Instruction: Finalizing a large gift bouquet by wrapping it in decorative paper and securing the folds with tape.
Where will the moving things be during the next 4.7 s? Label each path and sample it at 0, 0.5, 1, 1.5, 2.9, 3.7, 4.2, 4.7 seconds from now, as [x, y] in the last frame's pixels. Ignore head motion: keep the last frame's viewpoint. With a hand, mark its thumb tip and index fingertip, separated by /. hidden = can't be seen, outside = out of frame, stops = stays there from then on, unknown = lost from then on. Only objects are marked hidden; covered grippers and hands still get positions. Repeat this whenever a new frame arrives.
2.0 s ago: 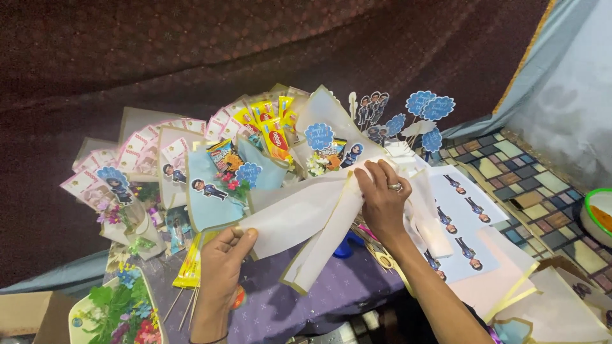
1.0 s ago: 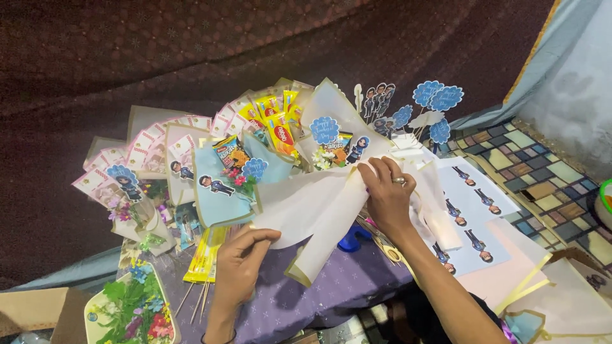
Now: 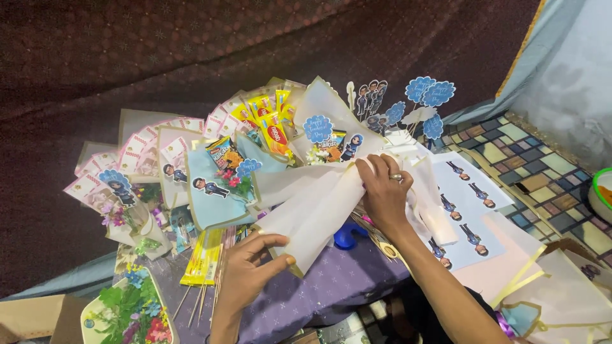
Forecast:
white gold-edged paper bouquet wrap with purple ribbon: [316, 207] [316, 207] [315, 207] [314, 206] [286, 209] [292, 203] [276, 208] [270, 223]
left hand: [291, 264]/[287, 245] [263, 241]/[265, 231] [271, 247]/[278, 236] [286, 268]/[286, 233] [258, 236]/[239, 203] [266, 241]/[208, 198] [260, 228]/[199, 219] [291, 247]/[292, 243]
right hand: [367, 181]/[358, 162] [369, 182]/[357, 162] [368, 177]/[359, 163] [370, 180]/[359, 161] [335, 251]/[320, 242] [324, 257]/[314, 234] [302, 271]/[298, 251] [296, 283]/[294, 270]

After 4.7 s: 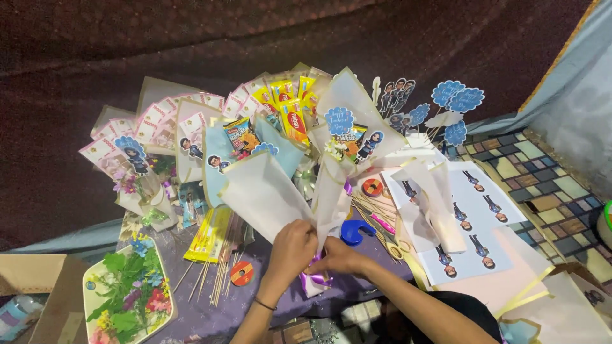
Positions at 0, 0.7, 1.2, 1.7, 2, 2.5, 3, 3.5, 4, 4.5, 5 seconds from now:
white gold-edged paper bouquet wrap with purple ribbon: [292, 210] [276, 209] [276, 206] [282, 208] [281, 212] [271, 240] [264, 251] [262, 256] [263, 260] [262, 266] [272, 271]
left hand: [312, 236]/[313, 233] [291, 220]/[286, 204] [283, 212]/[286, 219] [297, 212]/[292, 195] [315, 221]/[288, 191] [279, 213]/[271, 211] [257, 199]/[256, 205] [244, 199]/[243, 206] [240, 196]/[241, 201] [233, 211]/[233, 193] [227, 212]/[235, 202]
right hand: [312, 273]/[310, 260] [302, 283]/[302, 266] [303, 282]/[302, 267] [304, 281]/[303, 268] [301, 282]/[309, 270] [308, 295]/[303, 277] [315, 295]/[306, 279] [318, 296]/[308, 278] [324, 295]/[315, 281] [324, 298]/[314, 285] [340, 289]/[323, 276]

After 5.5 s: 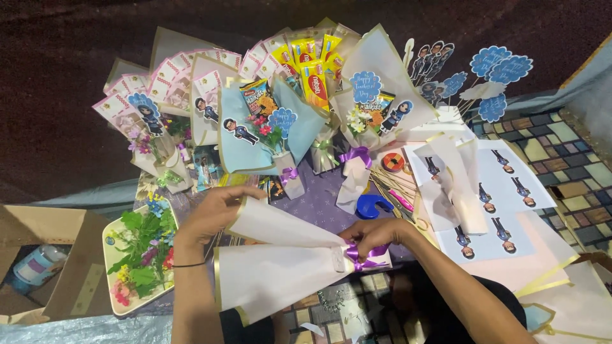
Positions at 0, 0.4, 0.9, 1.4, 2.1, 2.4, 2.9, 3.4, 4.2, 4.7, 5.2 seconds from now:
white gold-edged paper bouquet wrap with purple ribbon: [285, 254] [292, 242] [290, 230] [291, 234] [292, 232] [291, 232] [291, 231] [293, 230] [303, 178] stops
left hand: [257, 214]/[262, 196] [250, 206]/[252, 192] [242, 213]/[240, 174] [251, 207]/[248, 193] [255, 207]/[250, 192] [253, 209]/[249, 201] [251, 208]/[245, 200] [247, 209]/[242, 195] [239, 175]/[241, 169] [267, 180]/[264, 181] [229, 168]/[246, 166]
right hand: [363, 262]/[350, 256] [365, 249]/[347, 244] [370, 244]/[351, 238] [368, 247]/[352, 243] [369, 245]/[353, 242] [368, 244]/[353, 242] [370, 244]/[354, 241] [371, 242]/[356, 239] [357, 230]/[345, 206] [356, 230]/[346, 207] [357, 234]/[349, 213]

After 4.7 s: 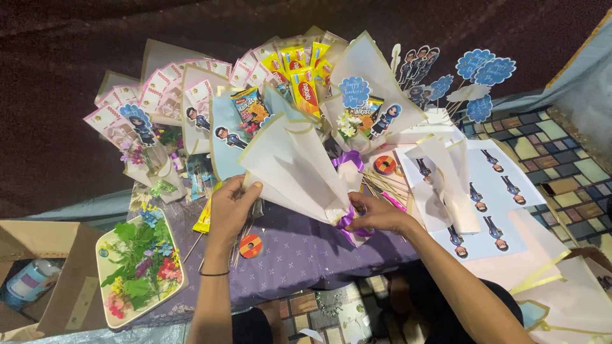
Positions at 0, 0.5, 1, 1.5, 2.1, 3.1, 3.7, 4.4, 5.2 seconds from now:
white gold-edged paper bouquet wrap with purple ribbon: [301, 180] [299, 179] [297, 184] [299, 178] [323, 172] [308, 193] [321, 210] [330, 220] [331, 220]
left hand: [260, 185]/[258, 186] [222, 174]/[240, 172] [254, 189]/[252, 185] [267, 182]/[227, 161] [323, 230]/[313, 210] [281, 250]/[280, 226] [275, 255]/[277, 227] [277, 260]/[280, 229] [280, 263]/[283, 232]
right hand: [351, 232]/[340, 210] [351, 236]/[343, 216] [351, 236]/[341, 212] [343, 232]/[339, 210] [324, 240]/[327, 213] [389, 211]/[384, 207] [385, 190]/[382, 192] [372, 209]/[376, 205] [371, 207]/[377, 203]

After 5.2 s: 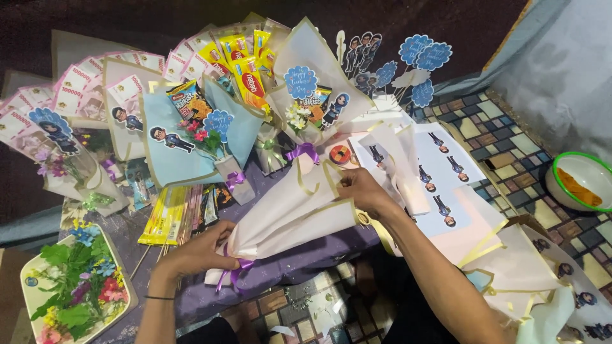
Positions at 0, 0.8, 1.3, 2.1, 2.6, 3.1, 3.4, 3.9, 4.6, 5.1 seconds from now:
left hand: [237, 266]/[238, 233] [238, 262]/[235, 231] [239, 262]/[234, 230] [237, 256]/[232, 230] [247, 255]/[244, 235] [252, 264]/[258, 245] [254, 263]/[258, 248] stops
right hand: [326, 196]/[332, 192] [334, 187]/[336, 170] [339, 169]/[338, 164] [337, 177]/[339, 171] [310, 212]/[308, 210] [300, 227]/[296, 205] [294, 232]/[290, 202] [291, 234]/[285, 201] [290, 233]/[282, 196] [290, 233]/[281, 196]

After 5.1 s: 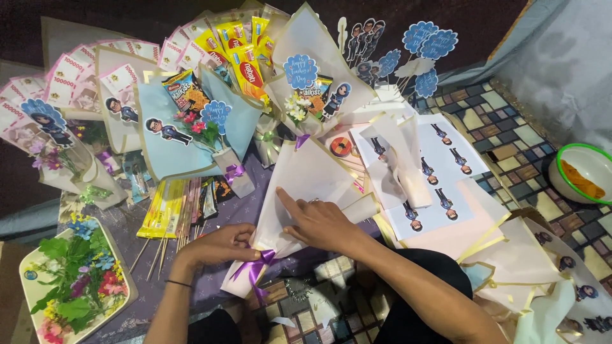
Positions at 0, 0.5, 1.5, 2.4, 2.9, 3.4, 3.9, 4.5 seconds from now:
white gold-edged paper bouquet wrap with purple ribbon: [296, 205] [296, 205] [295, 210] [281, 248] [277, 244] [283, 242] [286, 232] [288, 234]
left hand: [257, 256]/[259, 242] [255, 256]/[259, 243] [252, 260]/[259, 243] [239, 255]/[247, 251] [236, 251]/[242, 234] [273, 230]/[286, 220] [278, 230]/[282, 210] [276, 236]/[279, 207]
right hand: [290, 227]/[281, 189] [292, 226]/[281, 189] [296, 216]/[287, 180] [302, 237]/[295, 224] [302, 252]/[288, 223] [300, 253]/[289, 223] [325, 219]/[320, 209] [342, 221]/[343, 216]

